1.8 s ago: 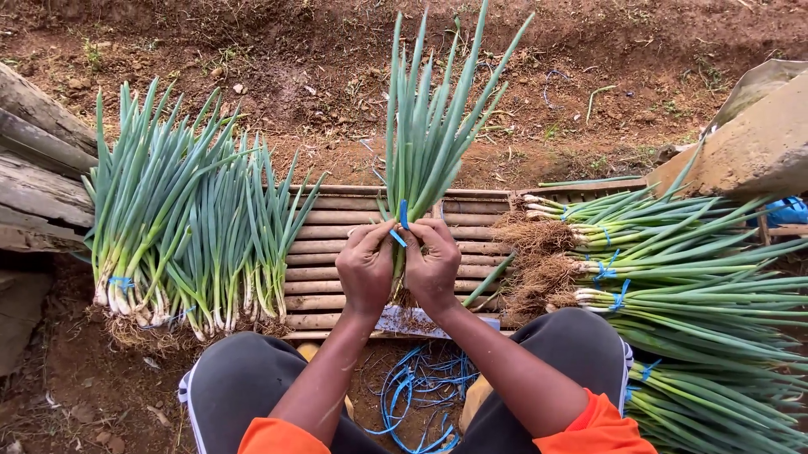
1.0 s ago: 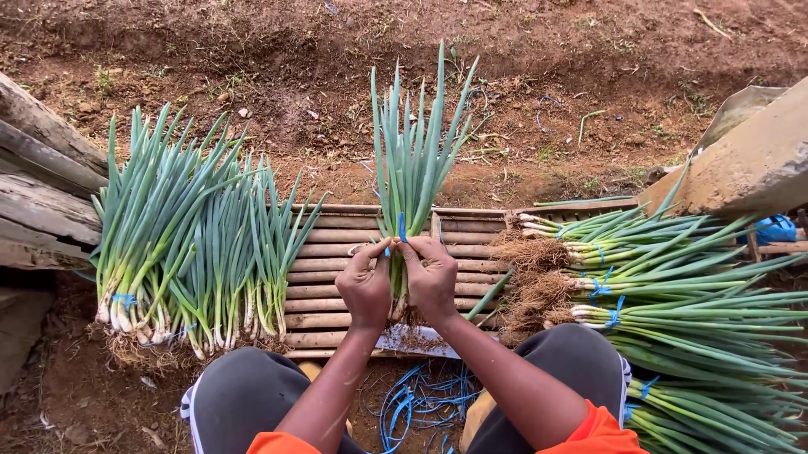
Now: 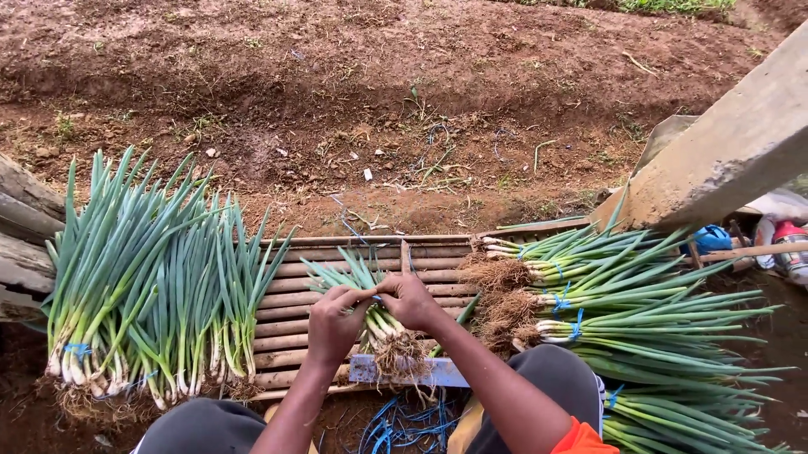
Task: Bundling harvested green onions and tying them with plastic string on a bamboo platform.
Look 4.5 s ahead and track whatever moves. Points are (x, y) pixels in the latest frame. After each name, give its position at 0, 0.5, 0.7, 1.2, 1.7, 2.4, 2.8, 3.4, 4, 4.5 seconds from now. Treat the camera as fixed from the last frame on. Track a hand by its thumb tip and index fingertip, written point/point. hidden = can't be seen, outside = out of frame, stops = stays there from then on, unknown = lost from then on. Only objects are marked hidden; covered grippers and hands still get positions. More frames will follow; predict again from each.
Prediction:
bunch of green onions: (369, 300) (366, 301) (373, 300) (371, 280) (364, 271) (372, 234) (380, 222) (367, 227) (370, 224) (362, 234)
blue plastic string: (376, 299) (372, 304) (378, 311) (374, 303) (370, 293) (379, 266) (383, 247) (373, 263) (368, 268) (373, 273)
left hand: (373, 298)/(377, 294) (369, 301)/(355, 305) (374, 310)/(365, 310) (371, 310)/(367, 309) (365, 302)/(371, 306) (381, 273)/(384, 277) (388, 256)/(390, 258) (358, 260)/(362, 255) (346, 262)/(352, 261) (371, 265)/(341, 257)
right hand: (379, 294)/(369, 293) (373, 315)/(370, 298) (377, 321)/(378, 309) (379, 315)/(375, 305) (378, 306)/(369, 309) (379, 281)/(379, 280) (386, 263)/(385, 259) (382, 268)/(382, 273) (388, 273)/(384, 272) (392, 271)/(385, 269)

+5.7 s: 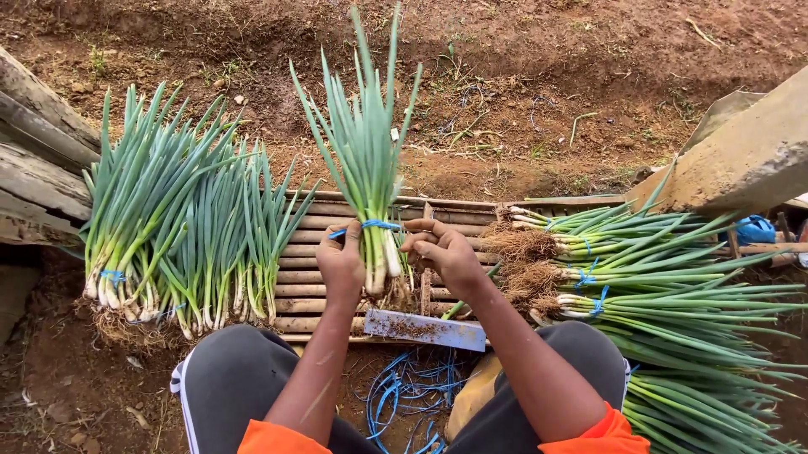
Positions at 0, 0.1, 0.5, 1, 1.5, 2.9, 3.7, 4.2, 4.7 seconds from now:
bunch of green onions: (371, 192) (372, 190) (392, 198) (405, 198) (396, 213) (407, 271) (415, 271) stops
blue plastic string: (374, 226) (370, 224) (384, 236) (395, 240) (402, 245) (409, 287) (421, 282) stops
left hand: (361, 227)/(362, 234) (353, 227)/(354, 235) (371, 228)/(373, 239) (387, 234)/(385, 240) (398, 245)/(397, 248) (411, 294)/(408, 289) (417, 291)/(418, 287) (420, 291)/(421, 290) (418, 297)/(419, 293)
right hand: (414, 246)/(407, 225) (415, 248)/(407, 228) (417, 240)/(412, 222) (404, 244)/(403, 238) (409, 240)/(406, 238) (412, 290)/(410, 288) (422, 293)/(428, 284) (426, 293)/(432, 288) (426, 290)/(424, 290)

